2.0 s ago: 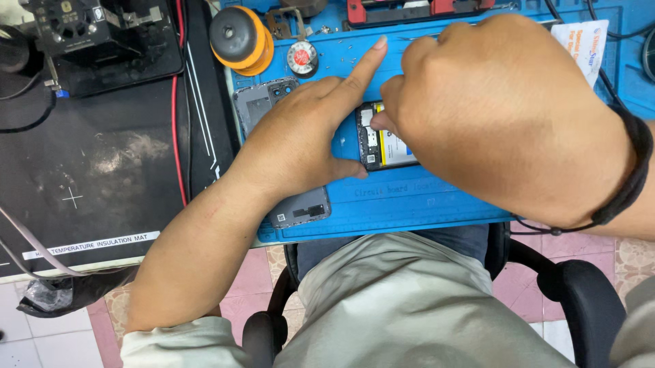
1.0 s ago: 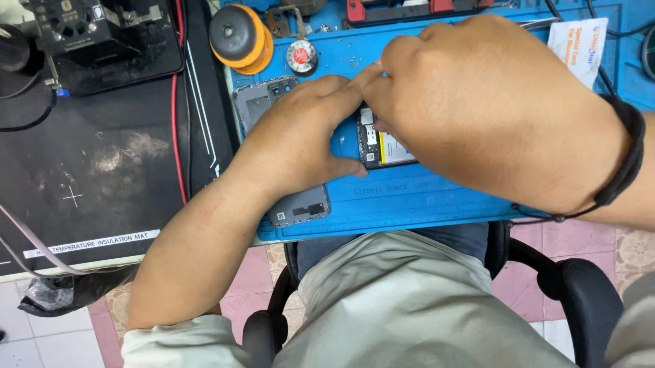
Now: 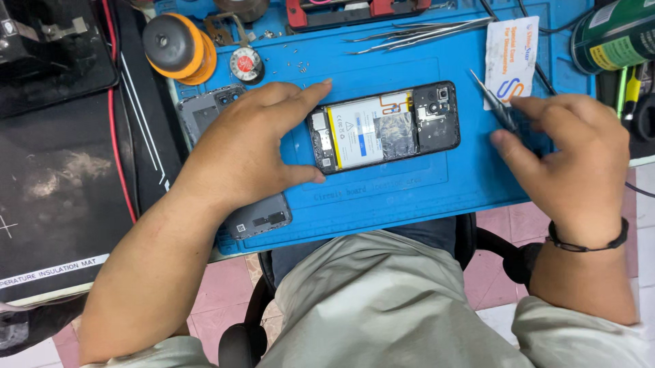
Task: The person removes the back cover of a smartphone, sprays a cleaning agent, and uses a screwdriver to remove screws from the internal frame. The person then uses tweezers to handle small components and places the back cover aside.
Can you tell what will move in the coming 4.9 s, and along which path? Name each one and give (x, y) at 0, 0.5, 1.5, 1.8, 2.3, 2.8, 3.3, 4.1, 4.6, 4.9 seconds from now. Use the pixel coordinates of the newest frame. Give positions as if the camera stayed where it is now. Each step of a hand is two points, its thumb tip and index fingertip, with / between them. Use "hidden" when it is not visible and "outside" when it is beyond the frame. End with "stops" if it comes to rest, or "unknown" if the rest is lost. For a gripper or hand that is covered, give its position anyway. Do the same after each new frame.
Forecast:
opened purple smartphone: (384, 128) (384, 132) (319, 104) (325, 101) (325, 97) (327, 97) (331, 96) (288, 97) (284, 93) (286, 86)
silver precision screwdriver: (497, 106) (504, 112) (518, 124) stops
left hand: (315, 184)/(328, 83) (315, 184)/(330, 83) (332, 127)/(317, 65) (338, 129)/(313, 67) (346, 138)/(305, 61) (350, 148)/(304, 61) (356, 147)/(305, 65) (318, 121)/(275, 54) (316, 125)/(271, 59) (319, 126)/(271, 58)
right hand: (496, 142)/(515, 110) (423, 170)/(400, 89) (357, 171)/(337, 114) (360, 163)/(353, 119) (359, 161)/(352, 124) (358, 152)/(355, 124) (360, 152)/(357, 127) (400, 181)/(396, 151) (426, 144)/(451, 151) (492, 141)/(507, 118)

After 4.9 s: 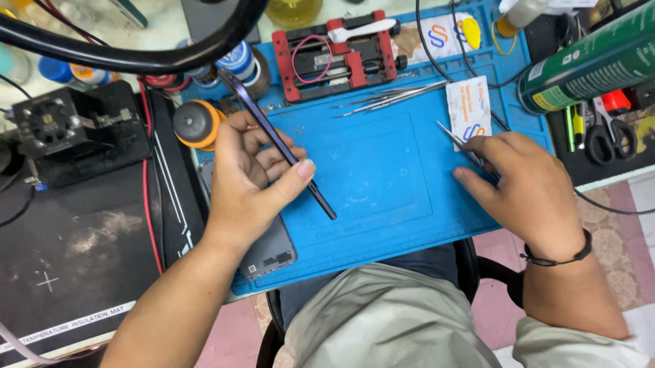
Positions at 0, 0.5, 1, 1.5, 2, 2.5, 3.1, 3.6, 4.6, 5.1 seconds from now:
opened purple smartphone: (277, 142) (279, 150) (284, 153) (279, 148) (282, 151) (283, 154) (289, 171) (290, 170) (307, 156) (306, 157)
silver precision screwdriver: (473, 155) (466, 140) (447, 150) (489, 133) (452, 141) (468, 134) (467, 142) stops
white card with orange and blue logo: (469, 111) (469, 111) (469, 111) (465, 109) (423, 125) (423, 135) stops
small yellow plastic pry tool: (471, 33) (471, 33) (471, 33) (471, 33) (471, 33) (471, 33) (471, 33) (471, 33) (469, 27) (495, 21)
left hand: (305, 172)/(264, 123) (305, 173)/(265, 123) (307, 175)/(267, 118) (301, 170)/(265, 115) (302, 169)/(265, 117) (309, 183)/(268, 126) (310, 198)/(277, 136) (313, 195)/(279, 134) (332, 195)/(292, 127) (331, 194)/(291, 128)
right hand: (459, 171)/(468, 151) (465, 154)/(472, 139) (447, 162)/(451, 147) (480, 139)/(490, 128) (452, 150)/(461, 138) (469, 118)/(489, 112) outside outside (466, 39)/(479, 25) (494, 33)/(496, 6)

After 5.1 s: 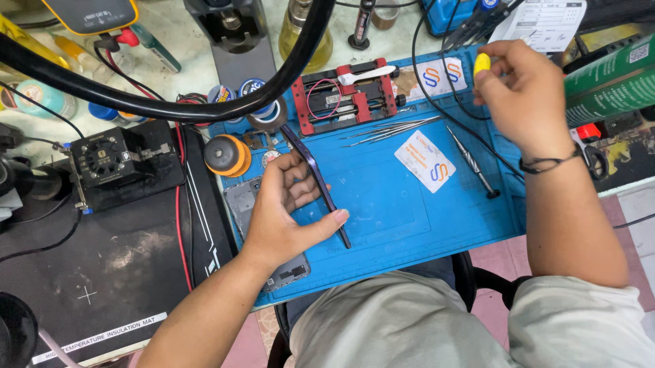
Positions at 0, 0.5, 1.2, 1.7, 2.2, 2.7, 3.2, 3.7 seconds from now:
small yellow plastic pry tool: (482, 66) (469, 147) (466, 163) (470, 190) (469, 196) (454, 189) stops
right hand: (482, 75)/(483, 54) (482, 148)/(473, 124) (478, 162)/(475, 155) (479, 188)/(480, 171) (468, 205)/(483, 188) (459, 192)/(466, 177) (458, 179)/(459, 172) (456, 183)/(459, 172)

